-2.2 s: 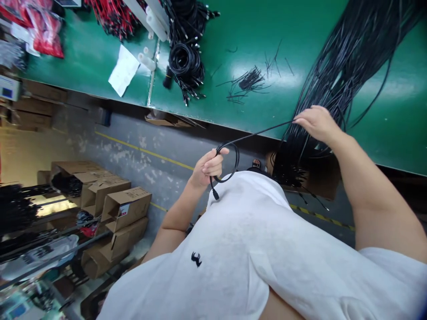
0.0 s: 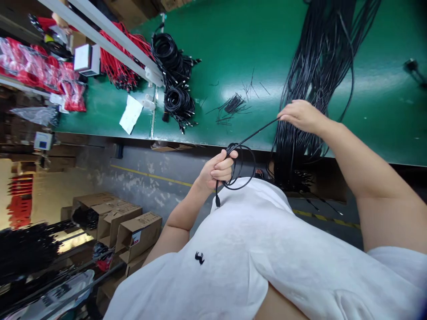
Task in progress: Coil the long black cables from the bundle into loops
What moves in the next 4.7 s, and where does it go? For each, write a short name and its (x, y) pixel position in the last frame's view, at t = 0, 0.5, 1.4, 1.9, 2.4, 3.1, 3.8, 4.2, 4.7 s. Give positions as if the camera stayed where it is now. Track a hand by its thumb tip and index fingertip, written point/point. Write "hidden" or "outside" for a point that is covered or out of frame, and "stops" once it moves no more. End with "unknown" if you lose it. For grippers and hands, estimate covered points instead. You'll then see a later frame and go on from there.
black USB cable: (236, 163) (179, 158) (216, 164) (210, 167) (196, 164) (206, 163) (219, 168) (225, 177) (221, 185)
left hand: (224, 148)/(232, 155) (159, 156)/(166, 153) (197, 155)/(199, 164) (223, 166)/(228, 168) (187, 155)/(195, 151) (178, 158)/(187, 153) (226, 172)/(231, 173) (214, 181)/(221, 188) (213, 183)/(215, 184)
right hand: (276, 120)/(275, 122) (283, 142)/(296, 145) (278, 127)/(283, 131) (227, 179)/(237, 177) (269, 156)/(277, 156) (268, 136)/(270, 144) (233, 166)/(240, 165) (233, 179)/(233, 165) (223, 169)/(224, 169)

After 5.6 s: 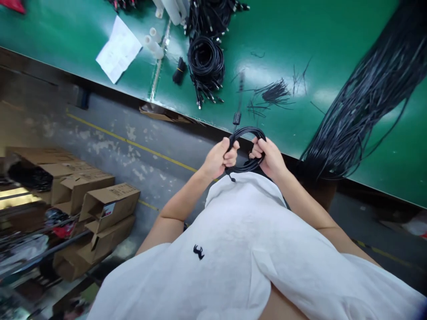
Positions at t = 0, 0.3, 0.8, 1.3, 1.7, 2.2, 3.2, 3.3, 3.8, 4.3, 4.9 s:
black USB cable: (246, 149) (252, 139) (246, 118) (261, 135) (263, 148) (244, 141) (243, 151) (240, 150) (229, 166) (231, 169) (234, 145)
black twist tie: hidden hidden hidden hidden hidden (294, 105) (242, 145) (237, 151) hidden hidden hidden
left hand: (227, 131)/(233, 145) (242, 129)/(243, 140) (225, 102)/(235, 113) (256, 126)/(253, 142) (264, 133)/(265, 145) (242, 134)/(244, 145) (239, 144)/(239, 142) (236, 146)/(235, 140) (238, 151)/(239, 159) (242, 152)/(239, 160) (247, 146)/(249, 140)
right hand: (261, 137)/(256, 139) (264, 123)/(259, 131) (245, 150)/(241, 157) (260, 130)/(253, 118) (256, 137)/(254, 141) (297, 103)/(297, 105) (241, 146)/(238, 150) (238, 150)/(236, 154) (237, 159)/(237, 158) (241, 157)/(246, 157) (247, 143)/(248, 146)

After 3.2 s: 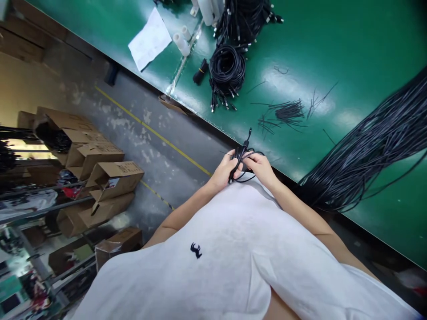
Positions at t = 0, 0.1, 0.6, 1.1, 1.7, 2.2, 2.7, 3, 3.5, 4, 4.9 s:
black USB cable: (244, 164) (240, 162) (225, 176) (226, 179) (237, 155) (249, 152) (263, 156) (255, 135) (259, 142) (259, 123) (228, 99)
left hand: (240, 157)/(242, 154) (237, 159)/(240, 151) (238, 163)/(238, 170) (241, 166)/(238, 172) (250, 159)/(254, 153) (253, 156)/(257, 144) (268, 157)/(273, 144) (271, 152)/(272, 135) (272, 153)/(269, 153) (274, 135)/(271, 134) (217, 99)/(218, 107)
right hand: (243, 159)/(240, 161) (240, 161)/(238, 164) (236, 170)/(237, 168) (240, 169)/(246, 170) (250, 156)/(251, 159) (255, 149)/(256, 153) (271, 150)/(271, 152) (270, 145)/(274, 152) (274, 148)/(277, 155) (270, 130)/(272, 139) (244, 98)/(262, 89)

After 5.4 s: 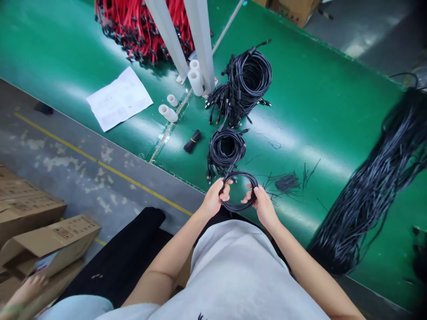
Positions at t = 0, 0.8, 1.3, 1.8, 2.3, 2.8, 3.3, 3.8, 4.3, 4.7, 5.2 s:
black USB cable: (239, 191) (228, 149) (230, 144) (230, 144) (230, 144) (230, 144) hidden hidden hidden hidden hidden
black USB cable: hidden hidden hidden hidden hidden (307, 260) outside outside (251, 271) (260, 246) (299, 299)
left hand: (227, 181)/(231, 183) (212, 143)/(209, 133) (234, 207)/(236, 204) (264, 263)/(267, 257) (266, 273)/(268, 265) (239, 272)/(241, 264) outside/(305, 309) (249, 280)/(247, 283) (254, 268)/(257, 274) (218, 262)/(227, 275) outside
right hand: (255, 186)/(248, 187) (242, 190)/(239, 189) (282, 255)/(283, 255) unknown

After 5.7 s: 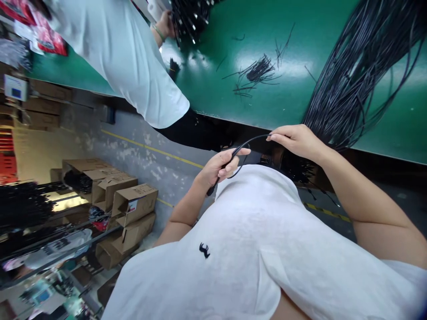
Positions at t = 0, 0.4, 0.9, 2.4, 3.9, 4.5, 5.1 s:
black USB cable: (240, 151) (241, 153) (233, 146) (245, 145) (250, 151) (221, 142) (214, 142)
left hand: (234, 150)/(246, 153) (240, 151)/(249, 150) (221, 133)/(230, 133) (255, 151)/(253, 159) (253, 157)/(257, 165) (218, 136)/(227, 129) (190, 133)/(201, 126)
right hand: (269, 136)/(265, 141) (268, 136)/(263, 140) (279, 168)/(279, 169) (268, 167)/(272, 171) (274, 147)/(276, 153) unknown

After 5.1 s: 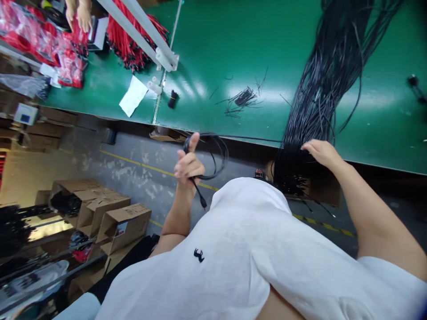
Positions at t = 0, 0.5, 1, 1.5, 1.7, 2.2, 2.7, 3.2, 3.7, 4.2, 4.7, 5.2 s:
black USB cable: (208, 156) (240, 169) (213, 163) (216, 158) (239, 169) (244, 179) (243, 179) (230, 183) (215, 155) (196, 121) (197, 141) (205, 130)
left hand: (185, 147)/(196, 141) (241, 177)/(250, 177) (201, 148)/(207, 137) (230, 159)/(233, 158) (248, 178)/(250, 179) (243, 172)/(241, 179) (236, 177)/(233, 184) (223, 171)/(228, 177) (203, 144)/(202, 151) (177, 124)/(182, 124) (183, 136)/(190, 143) (204, 126)/(210, 133)
right hand: (299, 146)/(299, 154) (256, 161)/(255, 165) (293, 156)/(290, 160) (263, 185)/(261, 183) (252, 169)/(254, 166) (250, 165)/(249, 166) (239, 166)/(236, 158) (223, 157)/(229, 168) (227, 145)/(225, 153) (219, 147)/(219, 154) (260, 119)/(260, 120) (256, 124)/(257, 125)

